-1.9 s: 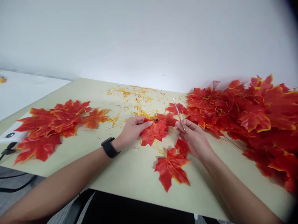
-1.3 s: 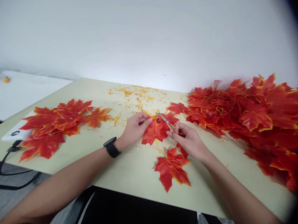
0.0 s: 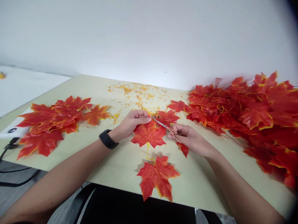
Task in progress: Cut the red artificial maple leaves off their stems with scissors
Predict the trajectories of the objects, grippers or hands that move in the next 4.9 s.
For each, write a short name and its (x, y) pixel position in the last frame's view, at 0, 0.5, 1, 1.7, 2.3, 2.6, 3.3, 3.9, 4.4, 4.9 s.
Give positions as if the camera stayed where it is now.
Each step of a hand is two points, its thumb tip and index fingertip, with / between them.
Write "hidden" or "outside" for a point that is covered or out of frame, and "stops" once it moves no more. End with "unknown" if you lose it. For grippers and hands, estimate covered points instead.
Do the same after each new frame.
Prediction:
small metal scissors: (168, 128) (168, 128) (167, 129) (166, 133) (166, 133) (166, 133) (170, 127) (167, 135) (165, 133) (164, 131)
two red maple leaves on a yellow stem: (149, 146) (145, 148) (143, 150) (141, 154) (141, 154) (141, 153) (141, 154) (140, 156) (140, 155) (140, 153)
left hand: (152, 120)/(149, 122) (151, 122)/(147, 123) (149, 122)/(147, 124) (150, 125)/(150, 126) (151, 125)/(151, 127) (152, 126)/(151, 128) (152, 125)/(150, 129) (150, 128)/(150, 127) (151, 127)/(152, 127) (151, 125)/(153, 125)
right hand: (169, 134)/(178, 138) (170, 134)/(180, 137) (168, 136)/(180, 138) (167, 141)/(179, 140) (166, 141)/(178, 141) (166, 140)/(177, 142) (170, 134)/(179, 140) (166, 141)/(180, 140) (169, 141)/(180, 141) (169, 140)/(178, 142)

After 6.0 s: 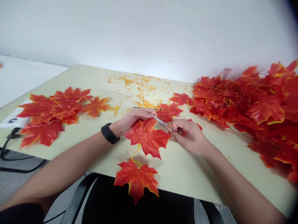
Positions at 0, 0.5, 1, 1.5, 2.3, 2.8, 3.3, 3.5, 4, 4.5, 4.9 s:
small metal scissors: (167, 126) (182, 110) (182, 110) (186, 108) (184, 111) (187, 109) (193, 104) (192, 103) (185, 111) (173, 120) (173, 123)
two red maple leaves on a yellow stem: (140, 146) (158, 145) (162, 139) (182, 140) (183, 140) (182, 138) (167, 130) (163, 127) (167, 130) (157, 131) (152, 133)
left hand: (154, 117)/(153, 120) (159, 115)/(155, 124) (158, 111)/(155, 120) (166, 129)/(162, 129) (166, 128)/(167, 132) (169, 129)/(166, 130) (160, 115)/(156, 116) (158, 110)/(156, 112) (162, 114)/(159, 117) (158, 109)/(149, 117) (157, 112)/(149, 117)
right hand: (171, 133)/(180, 137) (177, 116)/(184, 125) (173, 121)/(185, 125) (177, 118)/(186, 123) (176, 120)/(183, 123) (179, 114)/(188, 121) (187, 109)/(192, 121) (187, 110)/(191, 122) (180, 115)/(191, 124) (173, 125)/(187, 129) (172, 129)/(186, 130)

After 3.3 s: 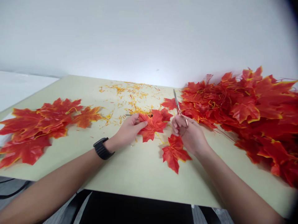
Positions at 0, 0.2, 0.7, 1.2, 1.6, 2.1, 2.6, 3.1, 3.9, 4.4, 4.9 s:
small metal scissors: (179, 110) (178, 109) (172, 116) (163, 125) (163, 128) (162, 128) (163, 128) (164, 127) (162, 126) stops
two red maple leaves on a yellow stem: (158, 136) (154, 133) (158, 136) (148, 138) (144, 140) (143, 140) (144, 140) (148, 139) (154, 137) (153, 137) (156, 136)
left hand: (150, 122)/(147, 123) (148, 117)/(146, 119) (152, 121)/(149, 123) (148, 116)/(140, 125) (146, 119)/(140, 124) (145, 118)/(139, 120) (146, 117)/(138, 120) (147, 116)/(139, 118) (150, 121)/(144, 125) (149, 120)/(142, 124) (150, 121)/(145, 121)
right hand: (174, 115)/(180, 126) (173, 116)/(179, 127) (167, 121)/(179, 128) (163, 131)/(177, 133) (162, 135)/(176, 135) (161, 134)/(175, 134) (160, 133)/(175, 133) (161, 130)/(175, 133) (162, 131)/(174, 133) stops

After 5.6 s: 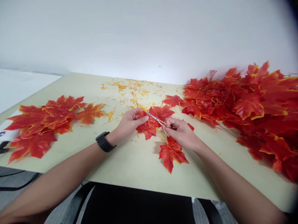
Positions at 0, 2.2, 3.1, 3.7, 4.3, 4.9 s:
small metal scissors: (160, 122) (187, 105) (177, 113) (163, 119) (161, 121) (162, 122)
two red maple leaves on a yellow stem: (159, 132) (165, 137) (146, 128) (140, 126) (138, 130) (139, 131)
left hand: (152, 117)/(146, 118) (136, 103)/(142, 129) (151, 118)/(150, 120) (146, 109)/(141, 117) (148, 112)/(142, 120) (148, 112)/(140, 122)
right hand: (163, 129)/(173, 131) (176, 117)/(184, 116) (172, 114)/(182, 125) (161, 124)/(174, 129) (160, 127)/(173, 131) (161, 127)/(174, 131)

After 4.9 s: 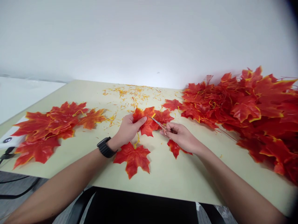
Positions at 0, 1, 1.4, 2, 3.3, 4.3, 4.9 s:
small metal scissors: (162, 126) (162, 125) (161, 124) (160, 126) (160, 128) (169, 118) (168, 119)
two red maple leaves on a yellow stem: (139, 135) (148, 137) (154, 138) (158, 139) (156, 141) (152, 140) (158, 139)
left hand: (148, 117)/(140, 126) (151, 120)/(146, 123) (153, 124)/(151, 120) (155, 123)/(150, 125) (152, 121)/(149, 126) stops
right hand: (160, 131)/(173, 134) (161, 129)/(172, 134) (163, 131)/(172, 134) (161, 132)/(170, 135) (162, 135)/(169, 137) (166, 121)/(177, 130) (164, 123)/(175, 130)

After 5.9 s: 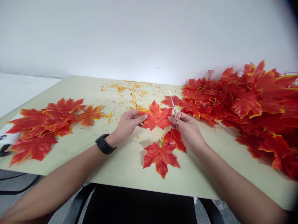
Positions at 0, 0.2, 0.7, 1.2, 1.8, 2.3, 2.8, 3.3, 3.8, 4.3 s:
small metal scissors: (175, 110) (173, 111) (165, 118) (160, 124) stops
two red maple leaves on a yellow stem: (160, 131) (153, 129) (150, 133) (146, 136) (146, 137) (146, 137) (145, 136) (144, 136) (144, 137) (142, 140)
right hand: (168, 118)/(179, 123) (169, 117)/(179, 124) (162, 124)/(175, 127) (158, 128)/(169, 132) (157, 128)/(166, 133) (157, 128)/(167, 133) (158, 127)/(167, 132) (157, 126)/(168, 132) (156, 129)/(169, 134) (155, 129)/(169, 133)

